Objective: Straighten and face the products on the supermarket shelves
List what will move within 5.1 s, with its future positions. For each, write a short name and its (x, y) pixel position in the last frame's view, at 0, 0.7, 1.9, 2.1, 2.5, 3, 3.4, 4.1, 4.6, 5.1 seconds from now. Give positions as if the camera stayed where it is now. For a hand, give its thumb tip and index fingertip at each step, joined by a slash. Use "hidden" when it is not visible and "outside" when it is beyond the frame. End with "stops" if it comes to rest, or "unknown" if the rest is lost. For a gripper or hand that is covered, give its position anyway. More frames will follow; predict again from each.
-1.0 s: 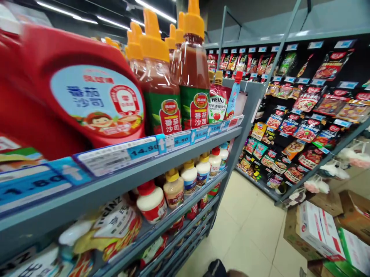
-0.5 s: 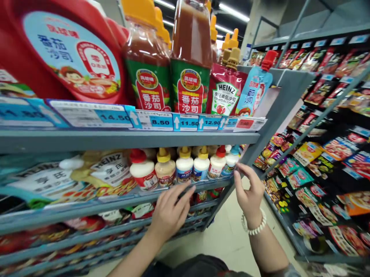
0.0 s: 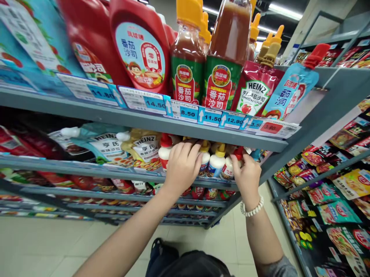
yellow Heinz sauce pouch: (146, 150) (146, 150) (146, 150) (146, 150) (146, 150) (146, 150) (140, 151) (105, 146) (127, 150) (137, 150)
light blue Heinz sauce pouch: (105, 146) (105, 146) (105, 146) (105, 146) (105, 146) (105, 146) (105, 146) (80, 141) (102, 145) (99, 144)
left hand: (201, 155)/(200, 146) (205, 147)/(201, 148) (172, 145)/(165, 141) (172, 146)/(166, 143) (171, 147)/(166, 148) (127, 154)/(126, 143) (124, 140)/(126, 141) (54, 145)/(52, 124) (58, 130)/(78, 124) outside
right hand: (233, 154)/(237, 156) (215, 150)/(225, 156) (233, 158)/(245, 149) (232, 153)/(243, 144) (234, 154)/(240, 148) (221, 165)/(231, 156) (146, 173)/(147, 163) (127, 157)/(126, 141) (120, 126)/(135, 131) (107, 152)/(107, 136)

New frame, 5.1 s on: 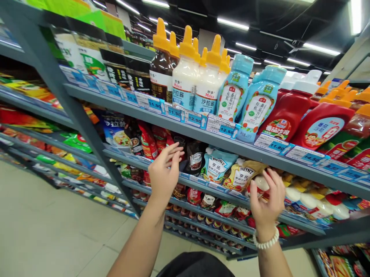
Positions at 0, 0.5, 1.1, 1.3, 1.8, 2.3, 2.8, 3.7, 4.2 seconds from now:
black Heinz sauce pouch: (195, 160) (194, 159) (195, 159) (196, 157) (195, 158) (184, 151) stops
red Heinz ketchup pouch: (170, 144) (170, 144) (170, 144) (170, 144) (170, 144) (170, 144) (173, 153) (178, 147) (179, 147)
red tomato sauce pouch: (149, 145) (149, 145) (149, 145) (149, 145) (149, 145) (149, 145) (149, 142) (158, 144) (143, 137)
left hand: (182, 154)/(181, 143) (186, 149)/(188, 148) (202, 164)/(187, 150) (202, 161)/(188, 149) (199, 163)/(187, 150) (116, 158)/(119, 145) (129, 153)/(132, 137) (155, 150)/(148, 146) (125, 138)/(120, 128)
right hand: (251, 183)/(259, 173) (247, 242)/(251, 234) (244, 236)/(246, 228) (244, 228)/(245, 221) (230, 222)/(229, 216) (184, 188)/(183, 177) (170, 141)/(175, 138) (162, 134)/(169, 129) (163, 130)/(167, 130)

